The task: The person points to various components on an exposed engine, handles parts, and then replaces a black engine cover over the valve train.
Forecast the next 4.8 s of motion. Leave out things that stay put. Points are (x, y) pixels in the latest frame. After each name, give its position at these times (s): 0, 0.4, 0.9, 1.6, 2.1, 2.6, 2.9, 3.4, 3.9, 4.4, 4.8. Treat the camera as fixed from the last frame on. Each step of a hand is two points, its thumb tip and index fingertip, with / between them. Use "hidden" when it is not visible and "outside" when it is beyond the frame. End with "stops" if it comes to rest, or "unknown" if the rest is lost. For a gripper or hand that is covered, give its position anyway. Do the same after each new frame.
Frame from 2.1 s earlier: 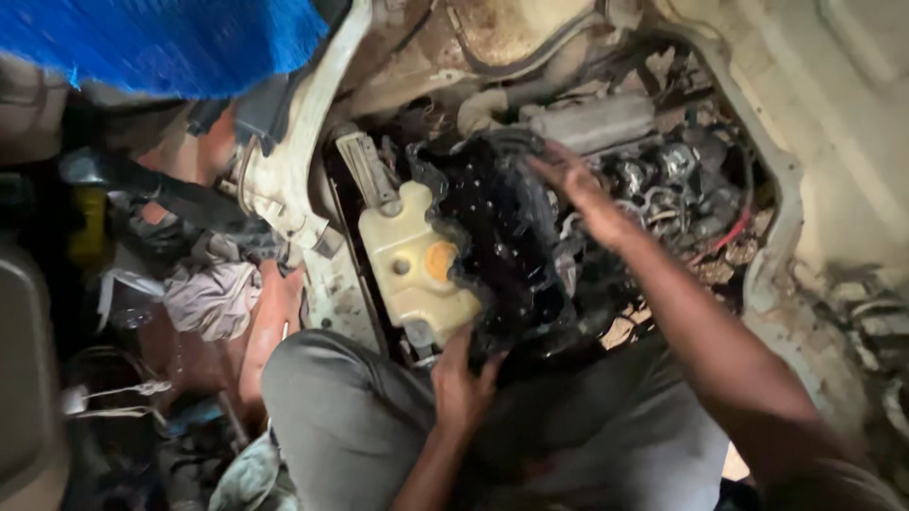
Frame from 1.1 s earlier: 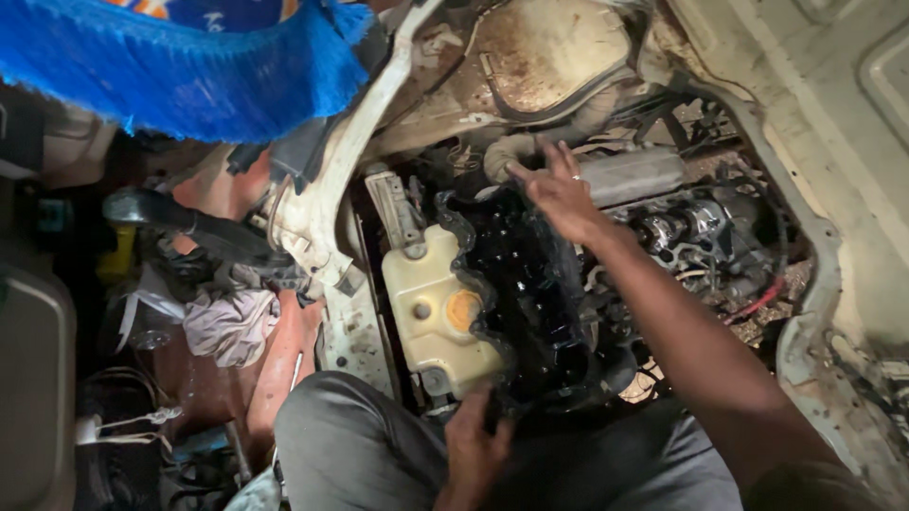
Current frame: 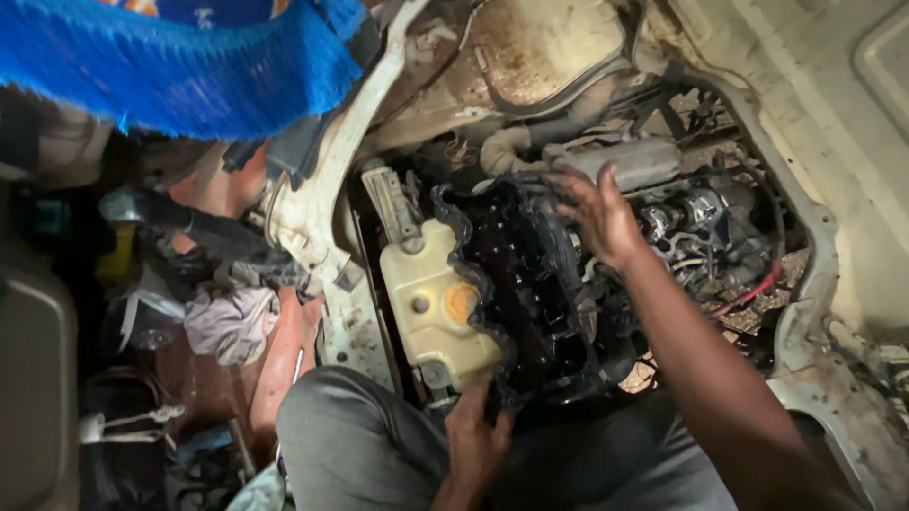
black valve cover with yellow cap: (521, 291) (515, 305) (498, 295) (492, 287) (493, 289) (493, 282) (494, 288) (495, 282) (496, 287) (507, 284) (507, 258)
left hand: (507, 404)/(490, 369) (512, 412)/(495, 381) (524, 422)/(500, 388) (527, 428)/(504, 397) (526, 427)/(502, 395) (528, 418)/(501, 385) (530, 418)/(503, 387) (530, 416)/(503, 385) (527, 417)/(500, 385) (528, 415)/(502, 383) (531, 418)/(509, 392)
right hand: (616, 168)/(549, 176) (712, 276)/(662, 236) (733, 413)/(690, 355) (550, 479)/(580, 412) (627, 478)/(631, 398) (621, 390)/(599, 317) (611, 357)/(590, 290) (614, 322)/(566, 271) (624, 306)/(566, 277) (590, 333)/(577, 290) (515, 405)/(498, 327)

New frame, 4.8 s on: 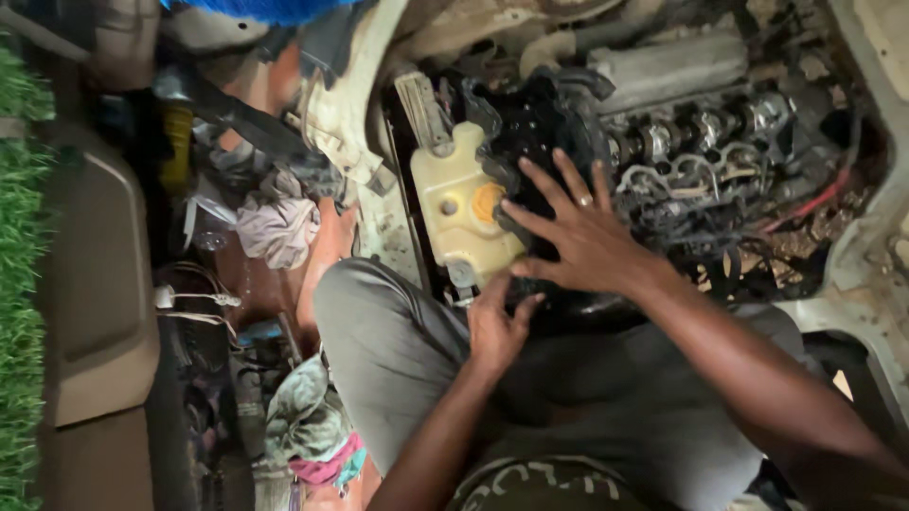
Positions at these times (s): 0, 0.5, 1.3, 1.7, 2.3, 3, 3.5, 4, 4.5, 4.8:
black valve cover with yellow cap: (540, 156) (545, 191) (556, 208) (554, 204) (529, 210) (528, 207) (535, 199) (535, 207) stops
pale green rag: (307, 412) (307, 412) (307, 412) (307, 412) (307, 412) (307, 412) (307, 412) (257, 399) outside outside
left hand: (537, 296)/(517, 271) (538, 299)/(515, 266) (534, 305)/(514, 274) (530, 307)/(509, 275) (527, 329)/(506, 300) (522, 330)/(504, 299) (504, 326)/(471, 288) (314, 404)/(300, 395) (311, 457)/(276, 437) (279, 508)/(212, 483)
right hand: (515, 273)/(506, 200) (501, 218)/(501, 152) (467, 157)/(470, 100) (472, 117)/(482, 59) (551, 405)/(571, 337) (584, 379)/(609, 311) (572, 371)/(578, 318) unknown

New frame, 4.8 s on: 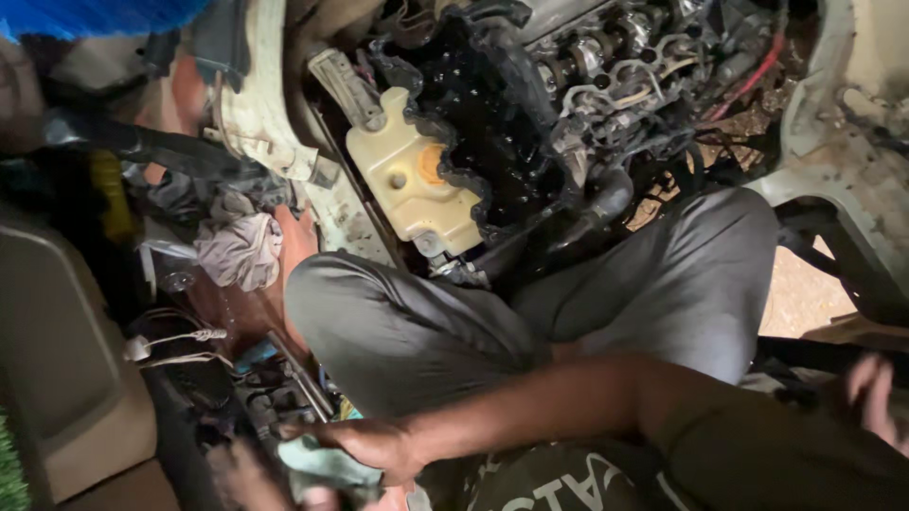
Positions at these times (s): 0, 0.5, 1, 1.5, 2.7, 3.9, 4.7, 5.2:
black valve cover with yellow cap: (480, 125) (480, 125) (480, 125) (480, 125) (442, 150) (549, 75) outside outside
pale green rag: (327, 466) (243, 434) (263, 391) (337, 414) hidden hidden hidden hidden
left hand: (292, 461)/(217, 456) (224, 393)/(177, 398) (330, 397)/(282, 384) (331, 400)/(282, 376) (302, 44)/(330, 56) (351, 82)/outside (459, 14)/outside (616, 21)/outside
right hand: (315, 436)/(303, 471) (317, 476)/(304, 469) (309, 459)/(268, 408) (349, 424)/(352, 413) (518, 245)/(546, 181) (699, 153)/(709, 127) outside (906, 105)/(891, 88)

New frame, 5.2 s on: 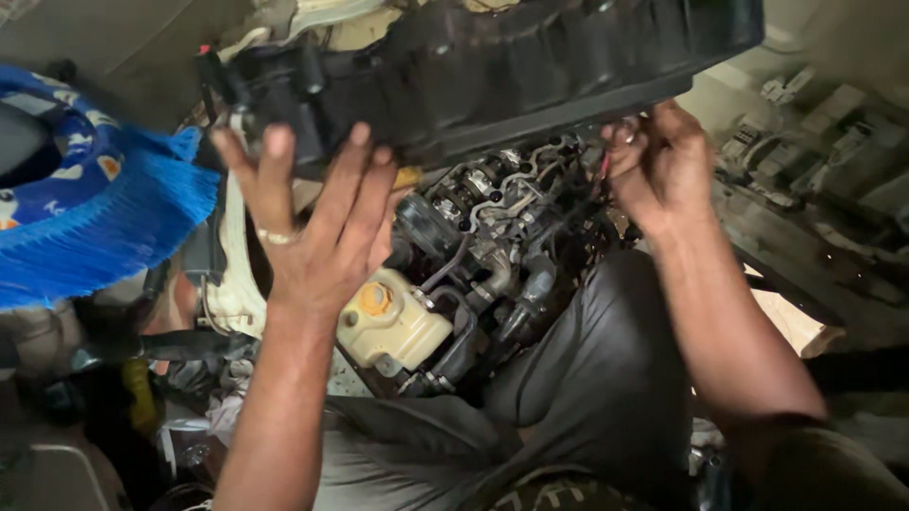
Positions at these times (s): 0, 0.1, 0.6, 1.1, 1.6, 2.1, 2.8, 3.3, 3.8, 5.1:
black valve cover with yellow cap: (490, 78) (488, 78) (511, 108) (477, 113) (482, 124) (475, 115) (481, 117) (471, 71) (497, 46) (558, 70)
left hand: (382, 185)/(382, 156) (413, 182)/(391, 140) (450, 175)/(407, 108) (440, 144)/(396, 112) (445, 160)/(410, 140) (446, 162)/(413, 143) (454, 165)/(419, 141) (430, 117)/(400, 52) (485, 106)/(463, 87) unknown
right hand: (658, 101)/(639, 96) (663, 85)/(636, 87) (619, 61)/(605, 90) unknown

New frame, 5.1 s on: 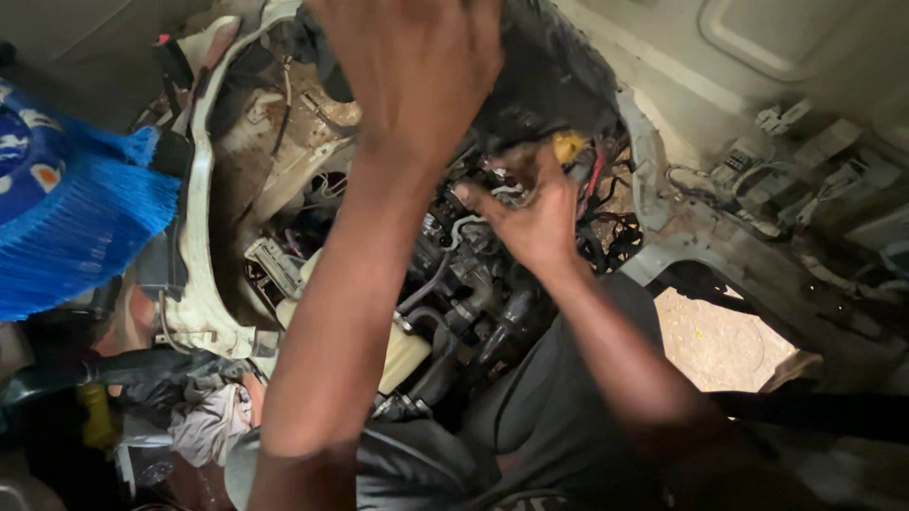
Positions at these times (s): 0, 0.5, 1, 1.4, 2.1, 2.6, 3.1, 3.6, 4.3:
black valve cover with yellow cap: (525, 78) (507, 66) (483, 99) (471, 117) (457, 132) (457, 133) (462, 139) (450, 149) (460, 126)
curved black rubber hose: (312, 135) (312, 135) (312, 135) (352, 156) (354, 153) (358, 152) (358, 159) (353, 163) (343, 168)
right hand: (463, 193)/(508, 160) (489, 83)/(556, 7) unknown

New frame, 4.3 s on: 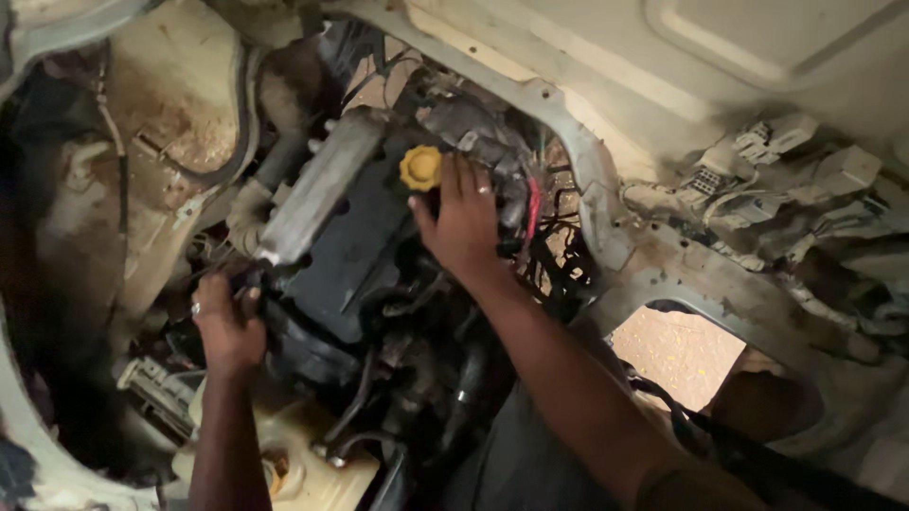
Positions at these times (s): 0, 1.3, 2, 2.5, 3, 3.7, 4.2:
black valve cover with yellow cap: (369, 234) (418, 184) (367, 213) (364, 213) (365, 214) (371, 216) (370, 226)
curved black rubber hose: (241, 284) (224, 286) (224, 286) (236, 275) (244, 276) (232, 314) (232, 314)
left hand: (253, 296)/(239, 272) (450, 172)/(408, 108) (198, 430)/(182, 420) (253, 258)/(215, 270) (239, 260)/(233, 265) (227, 285)/(227, 285) (278, 355)/(262, 342)
right hand: (411, 202)/(449, 154) (456, 164)/(453, 155) (308, 185)/(328, 193) (317, 304)/(302, 245) (316, 300)/(309, 249) (316, 300)/(309, 247) (325, 308)/(317, 256)

